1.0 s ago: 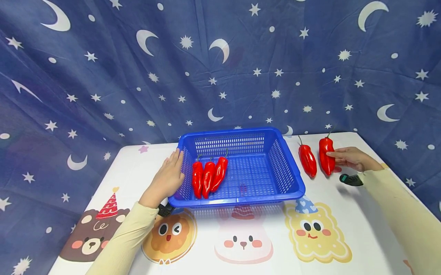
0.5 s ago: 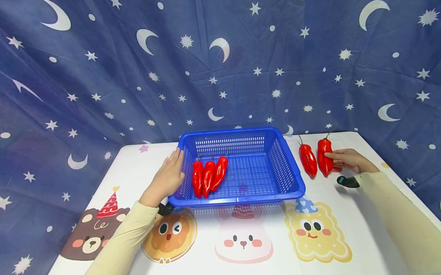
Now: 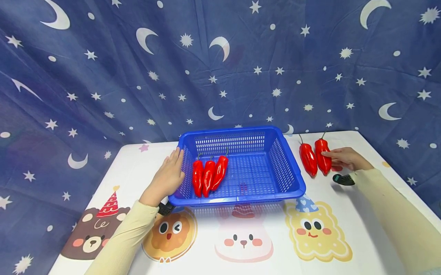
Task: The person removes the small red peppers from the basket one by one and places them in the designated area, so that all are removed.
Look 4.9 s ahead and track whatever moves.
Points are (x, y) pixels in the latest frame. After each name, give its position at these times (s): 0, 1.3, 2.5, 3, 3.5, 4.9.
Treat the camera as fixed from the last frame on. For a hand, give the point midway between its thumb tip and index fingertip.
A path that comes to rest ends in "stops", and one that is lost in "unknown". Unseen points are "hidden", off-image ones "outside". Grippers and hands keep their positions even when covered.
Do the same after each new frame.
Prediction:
right hand: (323, 157) (325, 155) (342, 147) (326, 142) (299, 146) (238, 158)

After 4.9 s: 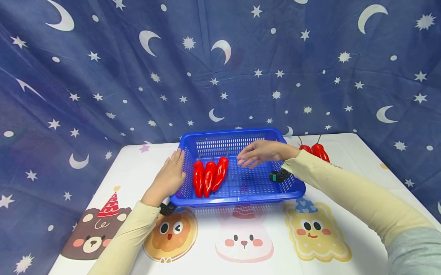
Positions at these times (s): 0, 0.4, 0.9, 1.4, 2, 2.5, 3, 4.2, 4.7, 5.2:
right hand: (239, 159) (231, 162) (227, 167) (228, 169) (226, 168) (224, 169) (225, 168) (224, 167) stops

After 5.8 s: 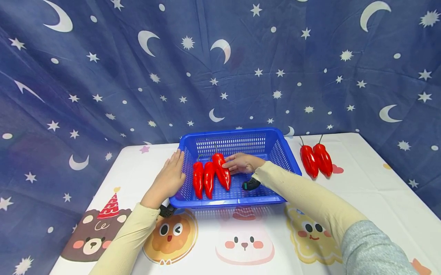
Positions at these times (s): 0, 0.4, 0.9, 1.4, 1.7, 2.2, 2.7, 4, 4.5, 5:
red pepper: (222, 171) (222, 170) (223, 162) (224, 154) (226, 152) (227, 151) (236, 148) (265, 138) (280, 134) (298, 133)
right hand: (222, 165) (221, 164) (223, 157) (226, 147) (227, 146) (229, 144) (237, 140) (266, 130) (283, 126) (298, 128)

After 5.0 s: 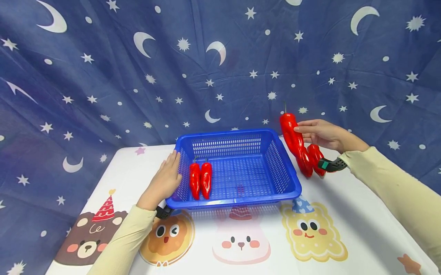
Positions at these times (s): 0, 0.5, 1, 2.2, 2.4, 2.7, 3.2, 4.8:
red pepper: (292, 134) (314, 139) (332, 141) (343, 148) (343, 150) (342, 152) hidden (331, 158)
right hand: (292, 128) (317, 131) (333, 134) (345, 144) (345, 145) (339, 147) unknown

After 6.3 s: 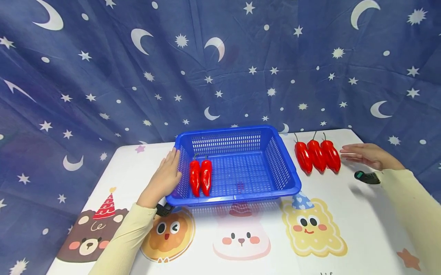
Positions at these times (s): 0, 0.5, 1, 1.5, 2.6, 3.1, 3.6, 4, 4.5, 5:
right hand: (339, 149) (338, 139) (316, 135) (286, 132) (243, 146) (228, 153) (217, 158) (214, 160) (213, 165) (211, 169)

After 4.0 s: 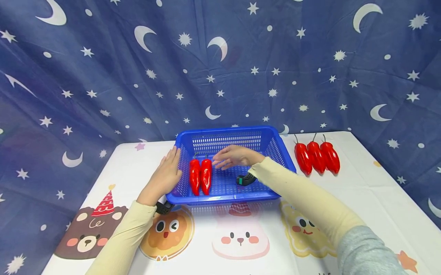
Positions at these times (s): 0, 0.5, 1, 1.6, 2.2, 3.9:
right hand: (214, 159) (214, 164) (211, 168) (209, 169) stops

